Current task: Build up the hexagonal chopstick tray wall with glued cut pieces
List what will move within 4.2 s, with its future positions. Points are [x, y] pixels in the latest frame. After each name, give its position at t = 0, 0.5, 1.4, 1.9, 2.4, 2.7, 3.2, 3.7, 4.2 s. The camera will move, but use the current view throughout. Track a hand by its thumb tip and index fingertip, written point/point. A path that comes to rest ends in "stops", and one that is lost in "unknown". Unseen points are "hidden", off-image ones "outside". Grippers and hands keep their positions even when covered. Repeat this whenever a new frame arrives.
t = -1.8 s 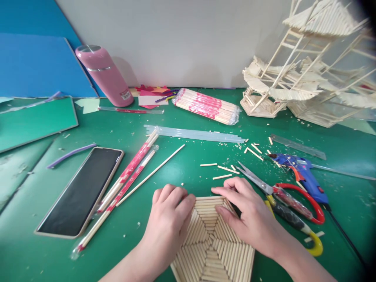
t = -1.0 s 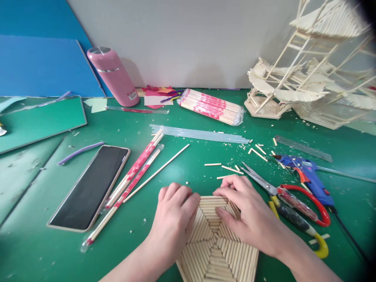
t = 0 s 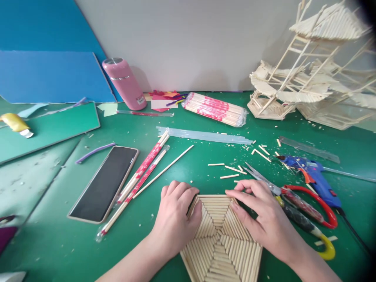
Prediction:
left hand: [197, 200]/[202, 196] [196, 199]/[199, 199] [197, 197]/[201, 202] [194, 200]/[195, 203] [193, 200]/[194, 206] [193, 200]/[194, 206] [193, 200]/[195, 206] [197, 200]/[200, 199] [199, 199]/[200, 200]
right hand: [235, 207]/[225, 193] [213, 198]/[204, 196] [211, 196]/[204, 201] [207, 196]/[198, 197] [206, 194]/[198, 199] [206, 194]/[199, 201] [206, 195]/[199, 200] [257, 200]/[246, 190] [276, 241]/[266, 215]

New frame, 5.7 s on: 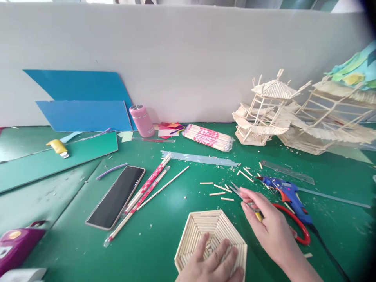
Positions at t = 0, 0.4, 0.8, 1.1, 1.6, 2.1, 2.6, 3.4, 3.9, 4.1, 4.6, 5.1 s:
hexagonal chopstick tray: [211, 246] [207, 233] stops
bare wooden chopstick: [163, 188] [163, 188] [164, 182] [179, 198] [183, 205] [183, 202] [184, 199] [184, 201] stops
left hand: [236, 274]/[242, 270] [191, 201]/[192, 194] [171, 178]/[172, 183] [186, 195]/[187, 202] [189, 210]/[189, 218] [185, 200]/[189, 206] [184, 199]/[190, 203] [184, 201]/[190, 205] stops
right hand: [245, 205]/[240, 190] [250, 200]/[247, 189] [248, 200]/[244, 189] [243, 203]/[238, 190] [219, 212]/[212, 210] [216, 202]/[211, 201] [221, 198]/[214, 192] [223, 199]/[216, 190] [222, 200]/[215, 192] stops

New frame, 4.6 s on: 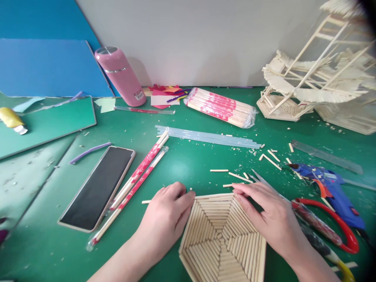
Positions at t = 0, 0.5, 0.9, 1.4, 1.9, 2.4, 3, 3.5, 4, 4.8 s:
bare wooden chopstick: [188, 198] [188, 199] [188, 199] [188, 199] [187, 198] [188, 198] [187, 196] [193, 203] [261, 178] [246, 197]
left hand: [191, 200]/[197, 201] [190, 201]/[196, 202] [191, 199]/[195, 203] [191, 198]/[195, 204] [193, 199]/[196, 204] [192, 198]/[196, 203] [192, 197]/[198, 199] [214, 227]/[220, 219] [218, 199]/[219, 210] [198, 207]/[194, 204]
right hand: [240, 198]/[233, 188] [239, 198]/[233, 188] [240, 198]/[233, 188] [240, 198]/[233, 188] [243, 196]/[232, 188] [246, 195]/[236, 185] [236, 199]/[226, 190] [227, 207]/[220, 212] [256, 200]/[243, 199] [236, 200]/[222, 194]

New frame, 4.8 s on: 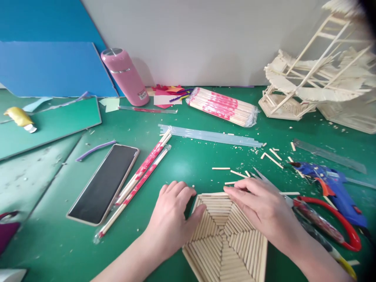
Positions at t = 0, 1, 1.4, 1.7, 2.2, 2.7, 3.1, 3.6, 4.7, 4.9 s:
bare wooden chopstick: [247, 193] [241, 192] [240, 192] [240, 192] [238, 191] stops
right hand: [238, 196]/[224, 191] [232, 195]/[220, 193] [233, 195]/[219, 194] [236, 195]/[223, 190] [246, 193]/[234, 189] [244, 191]/[233, 190] [243, 191]/[232, 189] stops

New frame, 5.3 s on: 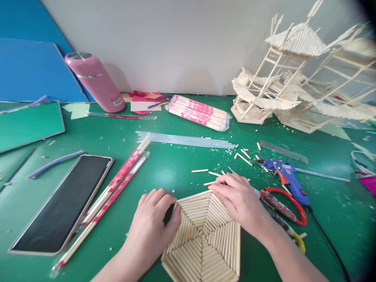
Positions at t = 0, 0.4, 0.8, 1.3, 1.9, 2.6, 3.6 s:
bare wooden chopstick: [214, 190] [212, 190] [211, 189] [211, 189] [210, 189] [210, 189] [242, 203]
left hand: [177, 204]/[177, 208] [176, 203]/[176, 207] [174, 201]/[174, 206] [174, 201]/[174, 207] [174, 201]/[174, 206] [173, 201]/[173, 207] [215, 213]/[218, 205]
right hand: [217, 190]/[208, 190] [215, 190]/[207, 190] [213, 190]/[205, 189] [213, 189]/[205, 186] [214, 188]/[206, 187] [212, 190]/[207, 190] [230, 206]/[218, 209]

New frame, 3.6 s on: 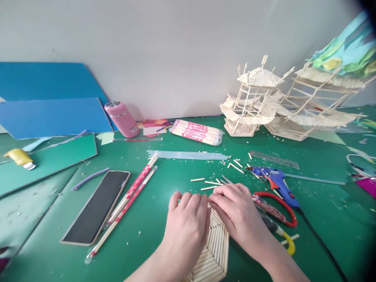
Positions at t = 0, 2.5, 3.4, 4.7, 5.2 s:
bare wooden chopstick: [226, 200] [211, 187] [219, 203] [218, 201] [218, 205]
red and yellow handled scissors: [262, 210] [231, 217] hidden hidden hidden
left hand: [205, 208]/[209, 204] [200, 200]/[204, 209] [199, 213]/[205, 219] [204, 213]/[208, 223] [205, 217]/[208, 225]
right hand: [216, 202]/[208, 206] [232, 236]/[232, 200] unknown

